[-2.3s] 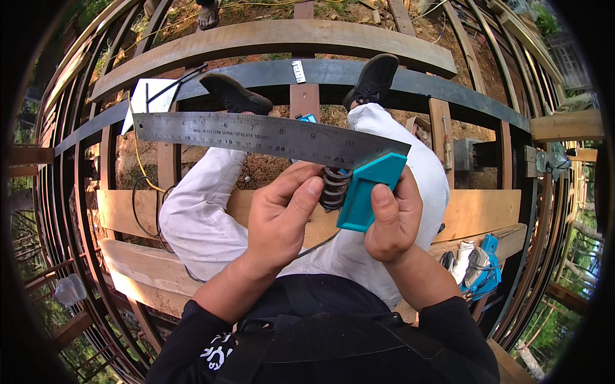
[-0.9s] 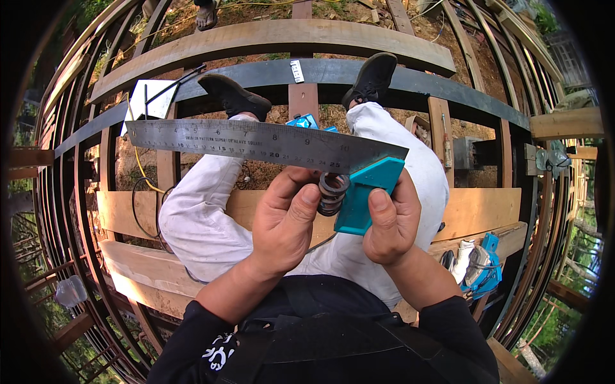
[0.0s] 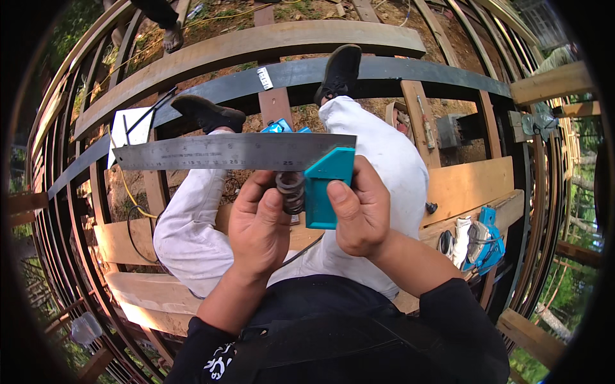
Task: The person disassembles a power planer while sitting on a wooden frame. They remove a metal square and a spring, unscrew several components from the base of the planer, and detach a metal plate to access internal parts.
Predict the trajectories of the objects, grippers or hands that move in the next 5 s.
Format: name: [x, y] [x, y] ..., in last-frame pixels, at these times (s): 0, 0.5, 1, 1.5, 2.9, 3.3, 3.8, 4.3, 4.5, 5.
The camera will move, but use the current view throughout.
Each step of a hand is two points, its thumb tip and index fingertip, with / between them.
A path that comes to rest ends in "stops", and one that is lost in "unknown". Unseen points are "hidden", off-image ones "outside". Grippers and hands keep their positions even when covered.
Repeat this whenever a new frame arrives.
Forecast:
steel try square with teal handle: [264, 153] [483, 123] [465, 179] hidden [441, 222] stops
metal coil spring: [290, 191] [245, 186] hidden hidden hidden hidden hidden hidden hidden hidden
blue power planer: [283, 129] [283, 129] [283, 129] [283, 129] [288, 171] [289, 174] [295, 166] [289, 166] [279, 172] [285, 171]
left hand: [266, 196]/[275, 164] [236, 182]/[240, 171] [252, 215]/[246, 207] [255, 217]/[249, 209] [199, 123]/[247, 96] [231, 121]/[255, 121] [255, 131]/[286, 135] [249, 131]/[277, 133] [242, 136]/[266, 137] [253, 137]/[283, 144]
right hand: [332, 185]/[319, 171] [489, 176]/[483, 171] [461, 201]/[456, 202] [481, 173]/[482, 174] [341, 174]/[313, 167] [319, 193]/[294, 193] [326, 191]/[304, 207] [323, 191]/[301, 206] [309, 195]/[293, 203] [312, 193]/[298, 210]

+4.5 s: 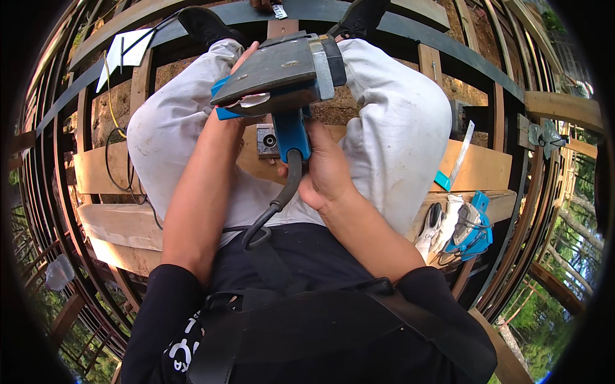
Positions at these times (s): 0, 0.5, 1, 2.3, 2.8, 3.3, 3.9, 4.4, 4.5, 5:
blue power planer: [281, 84] [288, 85] [293, 85] [262, 105] [256, 99] [259, 144] [283, 186] [337, 215] [341, 225] [339, 200]
left hand: [249, 43]/[275, 48] [261, 47]/[291, 62] [262, 45]/[294, 58] [116, 17]/[177, 10] [134, 10]/outside [158, 72]/[199, 29] [263, 202]/[244, 87] [361, 270]/[357, 161] [362, 279]/[368, 185] [364, 251]/[363, 155]
right hand: [311, 112]/[289, 119] [313, 112]/[293, 128] [316, 116]/[289, 135] [314, 125]/[343, 33] [321, 177]/[397, 96] [266, 141]/[313, 56] [327, 220]/[368, 151] [362, 250]/[408, 216] [361, 267]/[406, 231] [359, 238]/[413, 203]

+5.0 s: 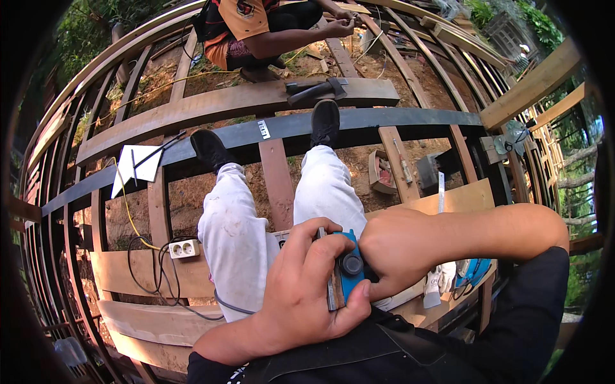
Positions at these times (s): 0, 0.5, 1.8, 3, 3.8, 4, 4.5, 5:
blue power planer: [346, 271] [330, 263] [333, 268] [324, 263] [316, 259] [316, 260] [293, 259] [304, 258]
left hand: [363, 283]/[348, 241] [345, 273]/[326, 231] [346, 280]/[331, 239] [331, 275]/[316, 234] [324, 269]/[309, 230] [323, 270]/[307, 226] [251, 237]/[287, 199] [289, 260]/[293, 213]
right hand: [363, 285]/[390, 257] [354, 282]/[373, 253] [361, 289]/[381, 257] [351, 289]/[366, 265] [345, 280]/[360, 245] [342, 281]/[361, 258] [325, 269]/[347, 231] [332, 273]/[351, 237]

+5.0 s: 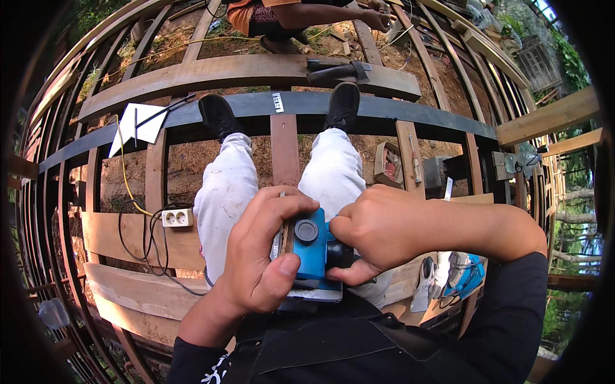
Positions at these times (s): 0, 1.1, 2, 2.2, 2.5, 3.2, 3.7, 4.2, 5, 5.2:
blue power planer: [309, 254] [271, 250] [181, 240] [175, 234] [177, 231] [253, 189] [263, 164] [250, 165] [252, 153] [266, 163]
left hand: [298, 262]/[305, 204] [193, 195]/[224, 168] [108, 165]/[137, 151] [100, 167]/[132, 154] [105, 166]/[136, 152] [182, 106]/[208, 118] [198, 122]/[218, 126] [192, 127]/[212, 122] [207, 119]/[226, 119] [208, 107]/[225, 115]
right hand: [336, 272]/[360, 235] [346, 250]/[336, 217] [275, 141]/[279, 131] [278, 133]/[288, 116] [277, 134]/[284, 128] [310, 155]/[285, 148] [300, 120]/[277, 128] [289, 117]/[267, 129] [290, 118]/[267, 130] [298, 146]/[279, 142]

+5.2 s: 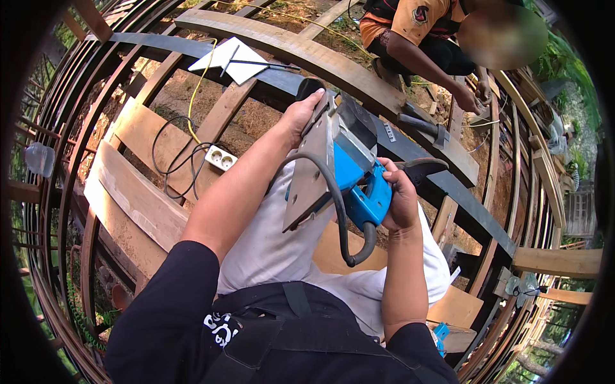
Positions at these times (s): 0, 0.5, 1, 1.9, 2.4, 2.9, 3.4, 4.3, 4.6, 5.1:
blue power planer: [341, 165] [365, 173] [388, 159] [429, 175] [411, 157] [404, 150] [403, 151] [404, 154] [405, 154] [291, 150]
left hand: [316, 87]/[325, 104] [385, 105]/[377, 119] [352, 122]/[346, 140] [395, 187]/[401, 146] [392, 177]/[400, 160] [389, 173]/[398, 148] stops
right hand: [383, 169]/[367, 156] [366, 189]/[356, 178] [382, 181]/[378, 166] [420, 191]/[398, 181] [404, 180]/[384, 174] [406, 176]/[390, 166] [402, 178]/[391, 165] [398, 176]/[386, 167] [402, 175]/[382, 168] [308, 168]/[298, 153]

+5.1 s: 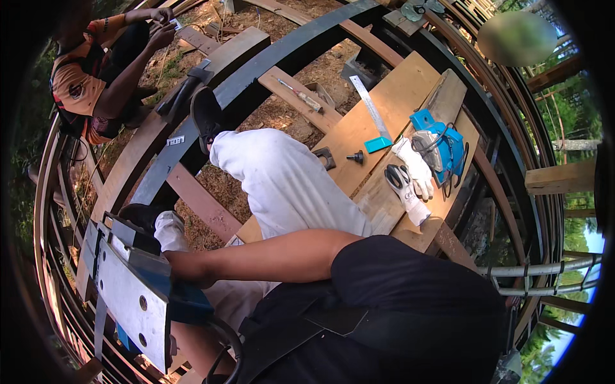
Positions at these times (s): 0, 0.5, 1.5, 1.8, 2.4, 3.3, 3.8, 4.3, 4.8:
steel try square with teal handle: [373, 115] [373, 115] [367, 94] [383, 81] [139, 69] [135, 218] [139, 212] [137, 206] [145, 208]
blue power planer: [142, 288] hidden hidden [169, 273] [172, 269] [168, 269] [156, 278] [147, 283] [152, 278]
right hand: [156, 277]/[147, 279] [176, 280]/[197, 270] [384, 128]/[389, 131] [403, 99]/[403, 101] [183, 74]/[175, 85] [129, 206]/[122, 190] [138, 190]/[132, 176] [142, 185]/[135, 173] [150, 185]/[145, 179]

